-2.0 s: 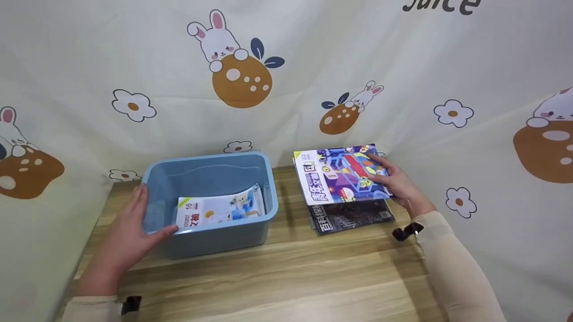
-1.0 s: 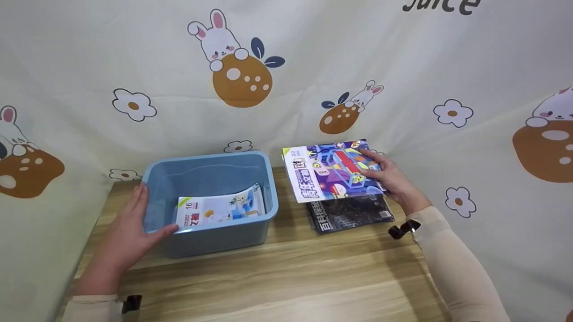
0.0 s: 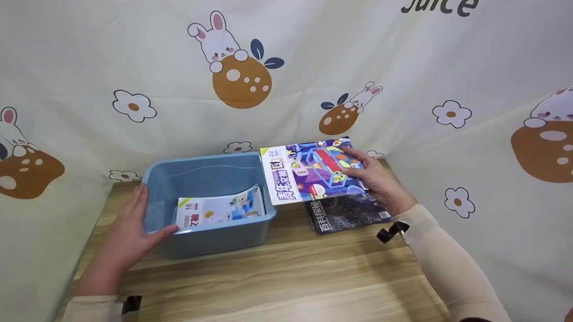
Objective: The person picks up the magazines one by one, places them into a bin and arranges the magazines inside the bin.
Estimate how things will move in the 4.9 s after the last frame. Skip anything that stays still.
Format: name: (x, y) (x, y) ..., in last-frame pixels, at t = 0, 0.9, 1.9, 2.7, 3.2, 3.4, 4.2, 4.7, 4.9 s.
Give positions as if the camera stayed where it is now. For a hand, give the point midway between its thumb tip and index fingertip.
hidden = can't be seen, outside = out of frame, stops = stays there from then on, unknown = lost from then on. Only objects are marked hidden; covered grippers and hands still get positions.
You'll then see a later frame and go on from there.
colorful purple cartoon magazine: (312, 170) (296, 171) (266, 172) (240, 179) (227, 181) (224, 182) (213, 186) (209, 188) (209, 189)
right hand: (338, 159) (320, 159) (291, 158) (264, 164) (256, 166) (253, 167) (240, 168) (233, 171) (233, 171)

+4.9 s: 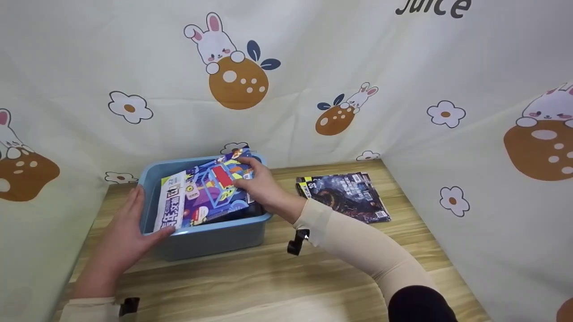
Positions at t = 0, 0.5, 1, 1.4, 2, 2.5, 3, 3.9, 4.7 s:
colorful purple cartoon magazine: (206, 191) (213, 208) (218, 211) stops
right hand: (230, 172) (229, 168) (245, 168) (271, 169) (307, 170) (322, 180) (345, 188) (361, 198) (363, 198)

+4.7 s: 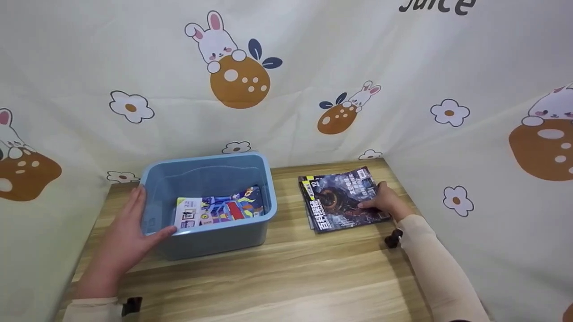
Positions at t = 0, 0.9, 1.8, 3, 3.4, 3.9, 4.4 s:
dark sci-fi cover magazine: (343, 198) (347, 196) (347, 196) (345, 177) (339, 172) (326, 170) (313, 169)
right hand: (366, 197) (368, 198) (373, 184) (375, 170) (371, 166) (361, 163) (352, 158)

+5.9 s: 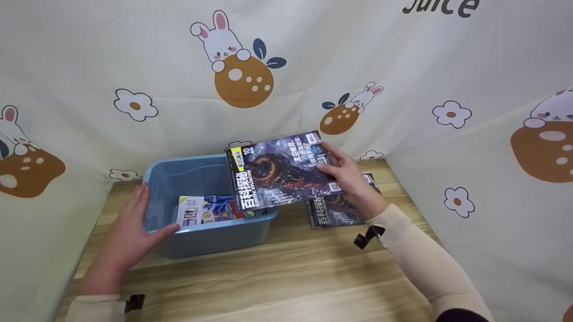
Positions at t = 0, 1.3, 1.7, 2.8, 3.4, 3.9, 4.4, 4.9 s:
dark sci-fi cover magazine: (284, 171) (245, 174) (236, 181) (219, 183) (211, 185) (212, 187) (217, 200) (217, 200)
right hand: (316, 156) (279, 159) (269, 162) (251, 162) (242, 164) (242, 160) (266, 161) (308, 171)

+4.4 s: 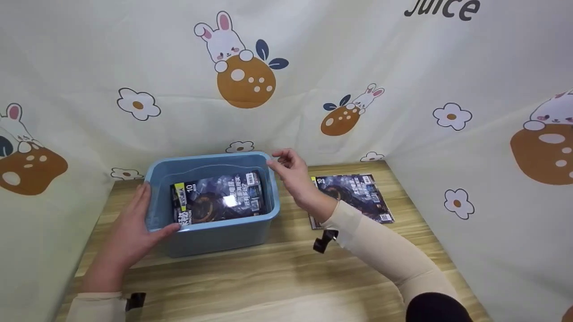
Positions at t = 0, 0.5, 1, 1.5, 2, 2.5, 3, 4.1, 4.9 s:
right hand: (267, 162) (309, 171) (344, 181) (360, 187) (367, 190) (370, 191) (369, 195) (372, 199) (379, 187)

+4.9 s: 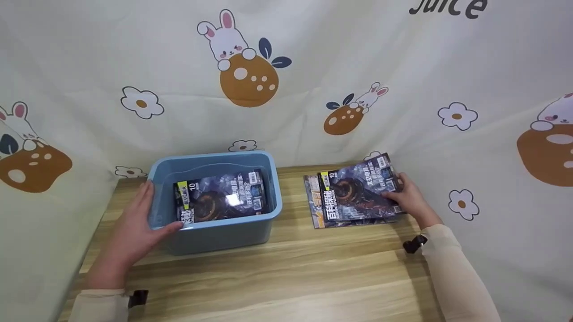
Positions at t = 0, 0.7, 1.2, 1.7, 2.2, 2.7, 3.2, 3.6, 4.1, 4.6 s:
dark sci-fi cover magazine: (360, 191) (356, 182) (352, 177) (348, 171) (343, 168) (334, 163) (314, 160) (295, 162) (279, 167) (262, 170)
right hand: (382, 187) (383, 179) (381, 174) (379, 169) (376, 165) (366, 161) (347, 156) (329, 157) (312, 159) (297, 160)

